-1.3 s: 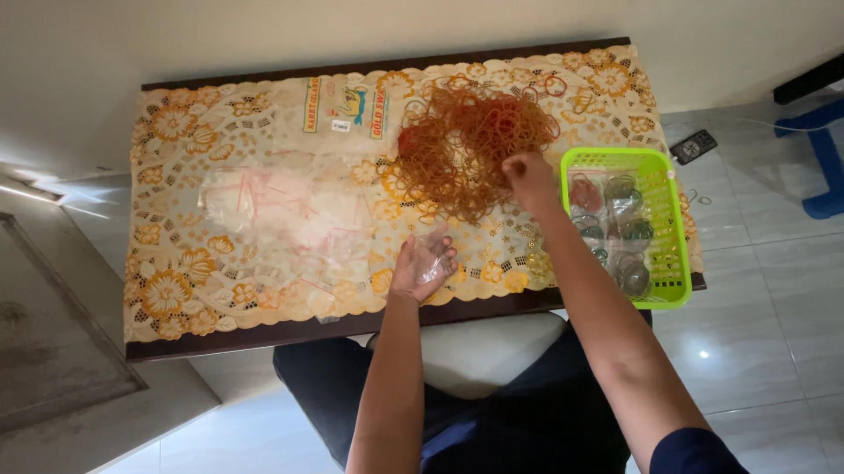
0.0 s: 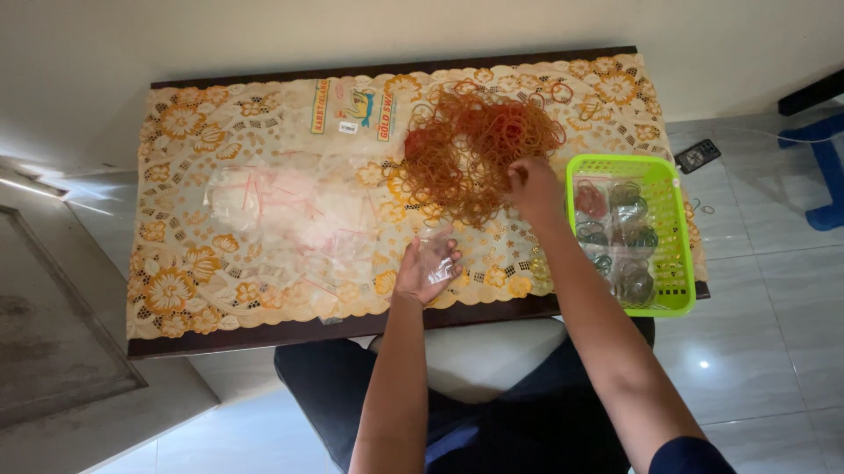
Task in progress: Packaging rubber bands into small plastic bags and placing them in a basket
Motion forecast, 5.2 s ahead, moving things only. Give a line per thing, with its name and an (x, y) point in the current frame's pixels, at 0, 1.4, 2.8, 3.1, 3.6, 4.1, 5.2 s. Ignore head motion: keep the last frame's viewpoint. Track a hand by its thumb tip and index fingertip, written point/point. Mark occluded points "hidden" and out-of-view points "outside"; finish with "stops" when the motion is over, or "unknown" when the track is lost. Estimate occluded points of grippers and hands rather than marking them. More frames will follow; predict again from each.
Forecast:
small clear plastic bag: (437, 261) (446, 281) (448, 283) (453, 284) (457, 286) (458, 292) (456, 298)
small bunch of red rubber bands: (514, 172) (476, 267) (476, 289) (490, 280) (495, 257) (478, 267) hidden
left hand: (414, 236)/(449, 231) (425, 254)/(471, 260) (427, 253)/(469, 263) (435, 251)/(477, 260) (447, 258)/(479, 257) (465, 269)/(471, 275) (459, 256)/(477, 267)
right hand: (511, 170)/(511, 168) (482, 261)/(479, 253) (475, 295)/(472, 302) (502, 285)/(500, 285) (490, 254)/(495, 249) (476, 276)/(478, 271) (456, 301)/(463, 293)

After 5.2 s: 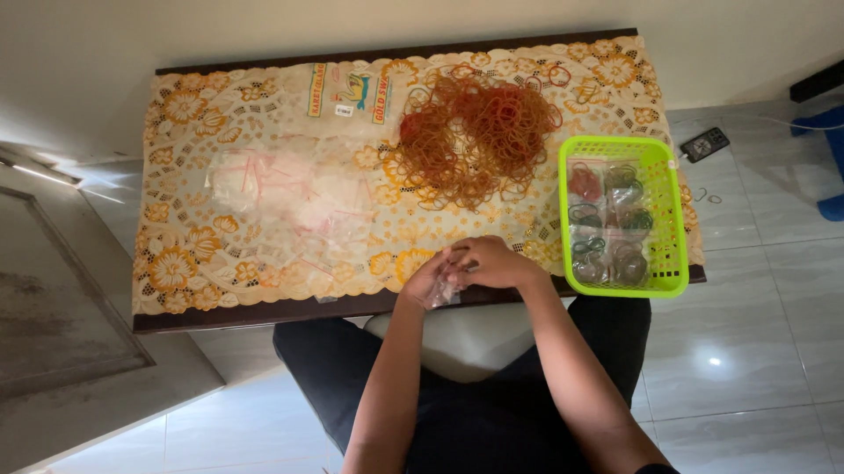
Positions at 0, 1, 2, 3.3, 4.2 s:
small clear plastic bag: (447, 280) (470, 256) (456, 255) (465, 261) (471, 255)
left hand: (451, 240)/(469, 251) (477, 264)/(474, 271) (472, 260)/(471, 261) (467, 262)/(463, 262) (464, 258)/(458, 258)
right hand: (445, 283)/(454, 276) (496, 235)/(467, 263) (478, 247)/(460, 255) (489, 248)/(482, 258) (494, 241)/(485, 253)

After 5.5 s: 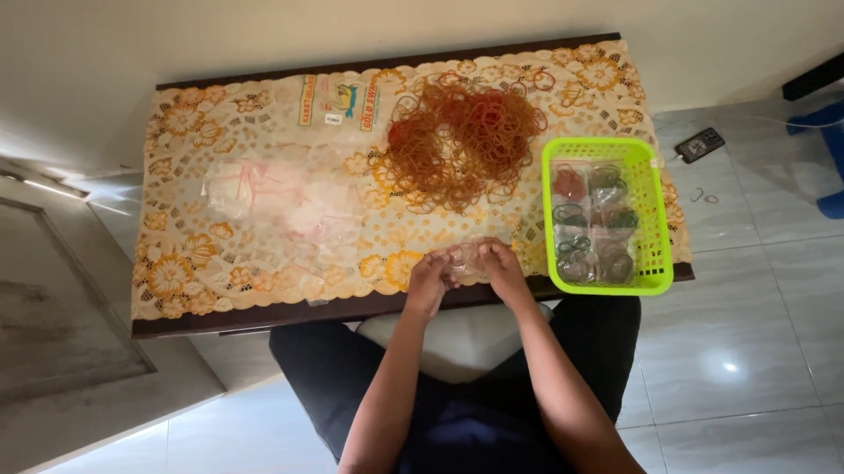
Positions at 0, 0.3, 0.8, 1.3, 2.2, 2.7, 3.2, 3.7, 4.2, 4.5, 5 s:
left hand: (447, 257)/(446, 256) (451, 256)/(450, 257) (454, 262)/(449, 256) (452, 255)/(447, 258) (449, 254)/(445, 259) (445, 250)/(445, 257) (448, 254)/(448, 256) (447, 256)/(445, 258) (445, 252)/(448, 255) (421, 246)/(456, 247) (434, 251)/(461, 254)
right hand: (481, 243)/(476, 258) (466, 252)/(469, 260) (468, 258)/(470, 256) (474, 252)/(475, 257) (471, 263)/(485, 269) (470, 262)/(492, 266) (475, 253)/(487, 257) (473, 258)/(487, 257) (481, 246)/(484, 245) (487, 243)/(480, 245) (476, 251)/(470, 251)

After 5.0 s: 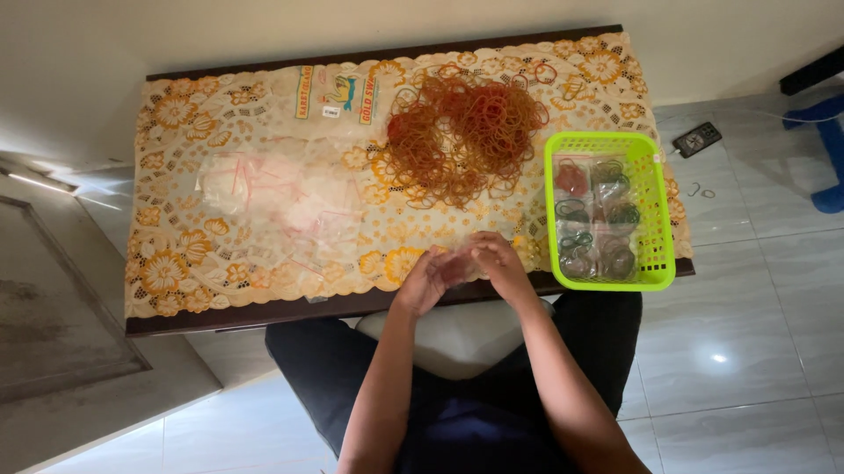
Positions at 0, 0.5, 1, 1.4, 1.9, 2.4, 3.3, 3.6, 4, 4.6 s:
small clear plastic bag: (458, 263) (445, 273) (451, 244) (447, 246) (451, 241) (447, 243) (438, 237) (439, 248) (439, 259) (437, 261)
small bunch of red rubber bands: (455, 265) (445, 274) (449, 248) (444, 250) (448, 246) (445, 248) (437, 242) (438, 253) (437, 265) (436, 266)
small bunch of red rubber bands: hidden hidden hidden hidden hidden (486, 114) (490, 202) (477, 233) (472, 245) (468, 267)
left hand: (433, 245)/(460, 248) (435, 243)/(465, 252) (434, 212)/(468, 233) (428, 216)/(463, 232) (428, 209)/(474, 222) (427, 210)/(471, 222) (407, 206)/(460, 211) (406, 216)/(460, 217) (413, 226)/(462, 230) (410, 229)/(455, 232)
right hand: (475, 246)/(469, 246) (454, 253)/(455, 253) (449, 214)/(451, 216) (444, 208)/(447, 216) (486, 132)/(489, 124) (479, 118)/(485, 117) (493, 196)/(493, 197) (477, 234)/(476, 233) (481, 238)/(478, 231) (474, 260)/(468, 273)

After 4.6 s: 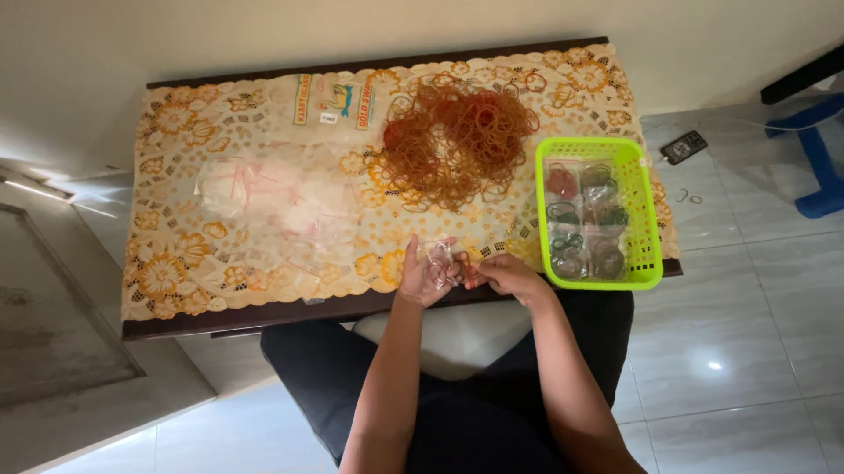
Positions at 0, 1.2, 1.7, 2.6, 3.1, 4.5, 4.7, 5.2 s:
small bunch of red rubber bands: (468, 271) (500, 227) (496, 227) (449, 245) hidden hidden hidden hidden
left hand: (411, 235)/(455, 238) (405, 235)/(458, 232) (419, 230)/(465, 235) (442, 239)/(463, 248) (437, 233)/(455, 255) (429, 227)/(454, 249) stops
right hand: (474, 265)/(468, 277) (495, 233)/(498, 230) (491, 228)/(491, 227) (453, 266)/(457, 264) (427, 233)/(431, 254) (438, 228)/(438, 234) (434, 232)/(435, 242) (447, 224)/(434, 228)

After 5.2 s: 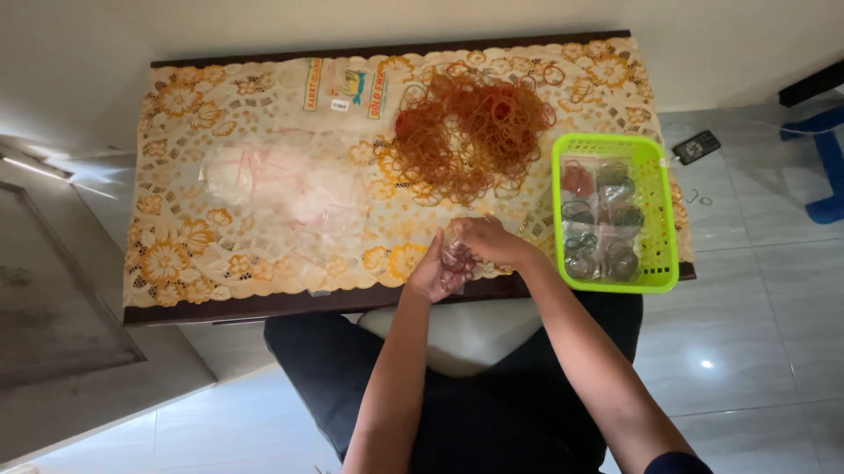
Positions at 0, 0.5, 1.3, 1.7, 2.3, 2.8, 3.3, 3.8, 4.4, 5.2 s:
small clear plastic bag: (456, 257) (457, 229) (469, 222) (465, 228) (458, 224) (457, 246) (459, 249) (460, 261) stops
small bunch of red rubber bands: hidden hidden (521, 58) (513, 54) (500, 164) (483, 230) (489, 241) (489, 242) (489, 240) (491, 248)
left hand: (439, 222)/(466, 248) (433, 199)/(478, 202) (449, 197)/(487, 198) (446, 200)/(485, 202) (431, 192)/(478, 188) (433, 217)/(475, 223) (439, 215)/(485, 225) (447, 219)/(485, 238) (438, 219)/(485, 224) (432, 218)/(483, 225)
right hand: (460, 221)/(445, 224) (505, 136)/(503, 120) (527, 55)/(527, 57) (518, 52)/(517, 52) (500, 148)/(499, 151) (490, 217)/(494, 220) (486, 244)/(488, 236) (492, 239)/(496, 235) (504, 237)/(502, 236) (501, 251)/(497, 249)

